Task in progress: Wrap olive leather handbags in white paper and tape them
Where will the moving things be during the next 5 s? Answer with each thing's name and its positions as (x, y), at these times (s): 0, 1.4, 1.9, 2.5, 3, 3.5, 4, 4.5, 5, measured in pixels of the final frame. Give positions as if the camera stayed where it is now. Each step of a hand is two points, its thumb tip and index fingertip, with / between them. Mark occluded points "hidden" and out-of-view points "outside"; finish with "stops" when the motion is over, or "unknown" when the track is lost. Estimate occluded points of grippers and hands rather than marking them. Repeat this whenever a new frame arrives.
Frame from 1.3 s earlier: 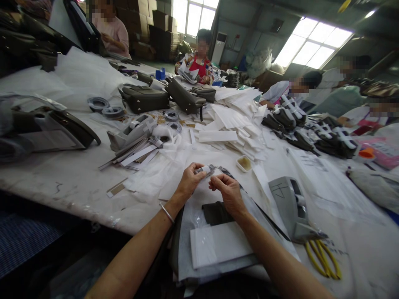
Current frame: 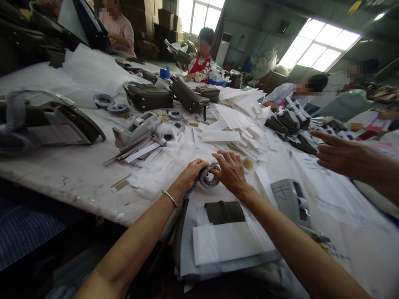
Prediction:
coiled wrapped strap: (209, 176) (215, 175) (218, 174) (221, 172) stops
brown hang tag: hidden hidden hidden (182, 114) (212, 162) (212, 196) (230, 216) (216, 205) (221, 215)
left hand: (212, 163)/(209, 166) (198, 123)/(196, 120) (190, 113)/(186, 111) (189, 110)/(189, 112) (218, 162)/(218, 160) (214, 197)/(204, 191) (238, 209)/(232, 208) (220, 190)/(220, 194) (225, 199)/(223, 204)
right hand: (212, 167)/(213, 159) (221, 171)/(214, 165) unknown

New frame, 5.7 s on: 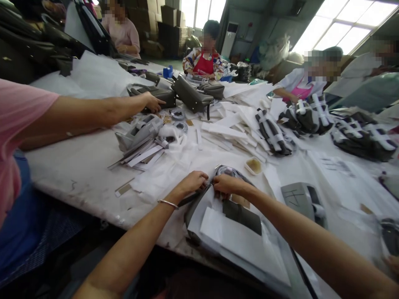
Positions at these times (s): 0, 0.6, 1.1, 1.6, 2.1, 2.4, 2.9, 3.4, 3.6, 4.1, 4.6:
paper-wrapped olive handbag: (234, 228) (236, 236) (236, 232) (236, 230) (235, 229) (236, 232) (234, 231) (244, 238) (248, 243) (244, 242) (239, 239)
coiled wrapped strap: (225, 173) (225, 173) hidden hidden hidden hidden (224, 183) (224, 177) stops
brown hang tag: (238, 199) (224, 201) hidden hidden hidden hidden (191, 174) (191, 181) (191, 184) stops
left hand: (207, 182)/(211, 183) (204, 180)/(206, 182) (205, 176)/(203, 180) (206, 171)/(206, 174) (206, 177)/(203, 174) (204, 175)/(200, 180) (186, 171)/(187, 170) (209, 217)/(212, 192) (217, 241)/(220, 214) (216, 250)/(217, 214) (210, 252)/(230, 242)
right hand: (214, 192)/(214, 193) (212, 188)/(213, 188) (214, 184)/(208, 181) (204, 178)/(208, 180) (205, 176)/(209, 177) (206, 177)/(207, 177) (219, 181)/(215, 173) outside (303, 298)/(289, 263) (293, 282)/(282, 249) (272, 286)/(247, 265)

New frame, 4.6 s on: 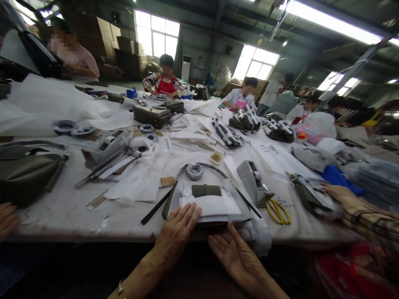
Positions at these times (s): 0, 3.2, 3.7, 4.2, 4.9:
paper-wrapped olive handbag: (208, 203) hidden hidden hidden (302, 181)
olive leather handbag: (152, 115) (148, 116) (157, 91) (196, 94) (200, 188)
right hand: (229, 220)/(217, 223) (155, 121)/(157, 118) (171, 84)/(174, 87) (228, 100)/(233, 105) (237, 204)/(233, 195)

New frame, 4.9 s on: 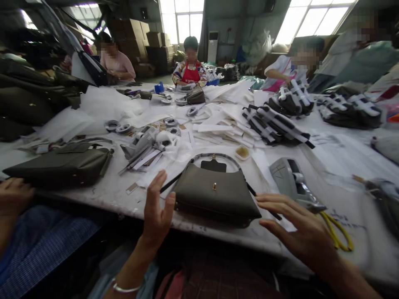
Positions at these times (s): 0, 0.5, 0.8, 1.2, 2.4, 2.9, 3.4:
left hand: (177, 193)/(171, 175) (207, 206)/(213, 191) (205, 205)/(211, 193) (220, 224)/(226, 202) (197, 170)/(201, 166) (217, 206)/(212, 177) (212, 203)/(220, 195)
right hand: (260, 219)/(256, 207) (241, 209)/(227, 199) (236, 207)/(217, 193) (234, 211)/(219, 195) (202, 196)/(194, 185) (208, 184)/(201, 181) (232, 155)/(227, 154)

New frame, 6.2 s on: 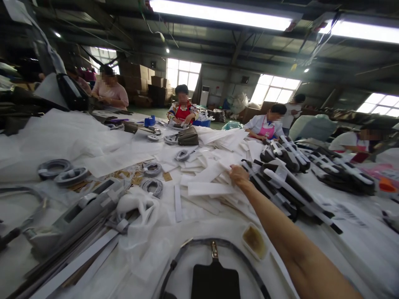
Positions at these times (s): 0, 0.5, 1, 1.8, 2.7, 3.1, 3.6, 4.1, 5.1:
olive leather handbag: (215, 284) (215, 284) outside outside outside outside outside outside outside
white wrapping paper sheet: (227, 167) (241, 151) (313, 132) outside outside outside outside outside outside
right hand: (229, 171)/(230, 168) (248, 158)/(247, 159) (342, 143)/(328, 138) outside outside outside outside outside outside

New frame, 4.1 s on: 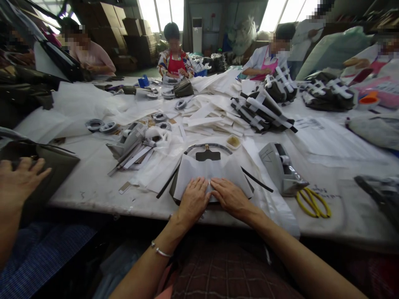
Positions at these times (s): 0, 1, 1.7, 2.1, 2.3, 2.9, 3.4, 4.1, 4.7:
left hand: (210, 192)/(210, 181) (208, 196)/(209, 187) (206, 186)/(209, 185) (208, 187)/(210, 186) (208, 187)/(209, 187) (210, 185)/(211, 186) (207, 178)/(209, 177) (205, 173)/(206, 172) (205, 169)/(201, 168)
right hand: (214, 192)/(208, 184) (210, 184)/(209, 185) (211, 186)/(208, 184) (214, 185)/(210, 187) (215, 184)/(210, 187) (211, 183)/(209, 188) (214, 182)/(211, 187) (211, 165)/(210, 168) (208, 165)/(212, 169)

